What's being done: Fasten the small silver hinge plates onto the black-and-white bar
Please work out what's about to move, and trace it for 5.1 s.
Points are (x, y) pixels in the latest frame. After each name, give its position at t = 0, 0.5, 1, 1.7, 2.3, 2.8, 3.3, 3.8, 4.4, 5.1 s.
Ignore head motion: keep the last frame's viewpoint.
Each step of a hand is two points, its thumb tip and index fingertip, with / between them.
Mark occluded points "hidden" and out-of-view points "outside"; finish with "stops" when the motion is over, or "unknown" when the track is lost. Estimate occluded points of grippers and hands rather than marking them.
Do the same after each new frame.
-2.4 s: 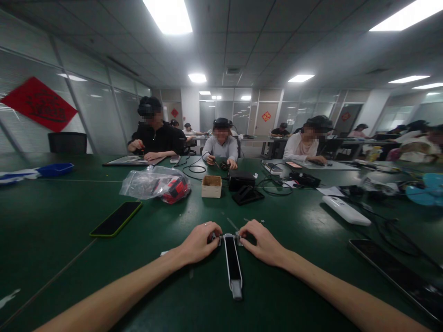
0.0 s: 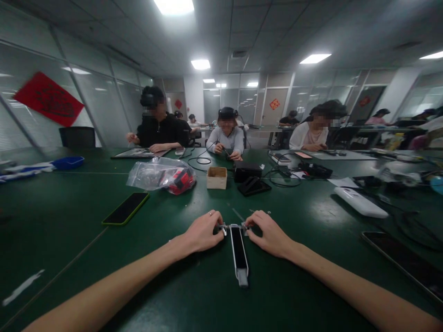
left hand: (221, 234)/(221, 228) (223, 230)/(224, 229) (223, 230)/(225, 230) (223, 230)/(225, 230) (218, 223)/(221, 223) (235, 231)/(233, 229) (222, 230)/(221, 230) stops
right hand: (248, 232)/(246, 230) (247, 232)/(246, 231) (247, 230)/(245, 230) (249, 229)/(247, 230) (267, 214)/(267, 215) (233, 228)/(229, 230) (249, 227)/(248, 227) (247, 232)/(245, 231) stops

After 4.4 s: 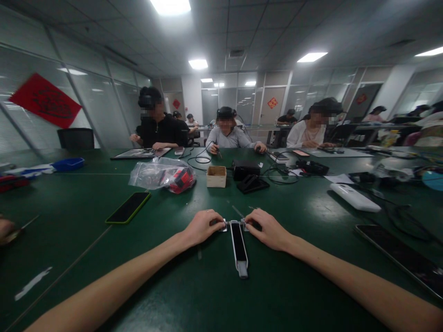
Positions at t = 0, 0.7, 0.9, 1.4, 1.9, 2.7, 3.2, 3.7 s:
black-and-white bar: (239, 246) (239, 246) (239, 246) (239, 246) (239, 246) (239, 246) (244, 245) (320, 200)
small silver hinge plate: (224, 226) (225, 224) (225, 225) (224, 224) (223, 224) (225, 226) (223, 228) (299, 189)
left hand: (225, 225)/(224, 225) (224, 224)/(223, 223) (225, 226)/(223, 224) (224, 227)/(223, 223) (225, 228)/(222, 224) (225, 221)/(223, 223) (221, 213)/(219, 218) (221, 212)/(219, 217)
right hand: (246, 226)/(245, 225) (247, 225)/(245, 225) (246, 225)/(244, 224) (247, 226)/(244, 224) (247, 225)/(244, 225) (247, 220)/(246, 218) (232, 235)/(235, 221) (305, 192)/(312, 188)

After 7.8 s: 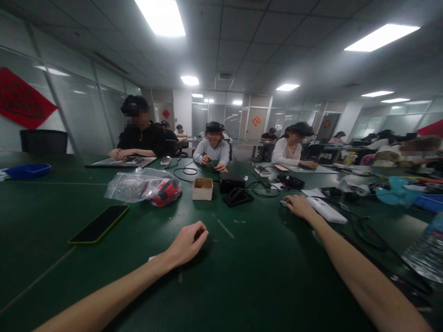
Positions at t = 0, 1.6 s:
right hand: (287, 203)/(285, 200) (302, 203)/(302, 200)

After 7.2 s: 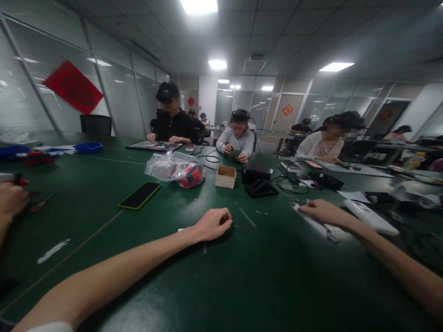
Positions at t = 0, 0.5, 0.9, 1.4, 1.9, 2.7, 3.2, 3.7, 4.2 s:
black-and-white bar: (316, 224) (242, 255) (242, 254) (241, 245) stops
right hand: (299, 206)/(305, 215) (234, 229)/(247, 241) (247, 233)/(245, 233) (248, 224)/(248, 226) (250, 225)/(249, 226) (250, 225)/(248, 226) (249, 225)/(249, 226) (288, 198)/(293, 197) (305, 196)/(313, 195)

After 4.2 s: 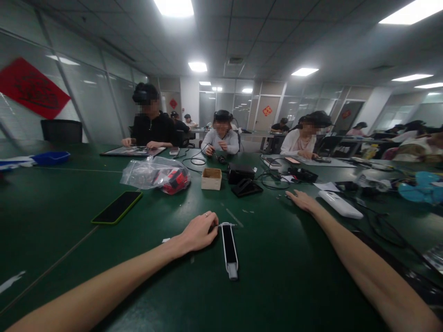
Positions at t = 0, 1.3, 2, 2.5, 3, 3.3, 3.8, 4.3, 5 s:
right hand: (285, 192)/(293, 190) (258, 224)/(254, 213) (299, 203)/(295, 201) (276, 212)/(276, 213) (276, 220)/(276, 223) (270, 216)/(270, 217) (238, 224)/(236, 224) (239, 227)/(234, 224) (236, 228)/(233, 226)

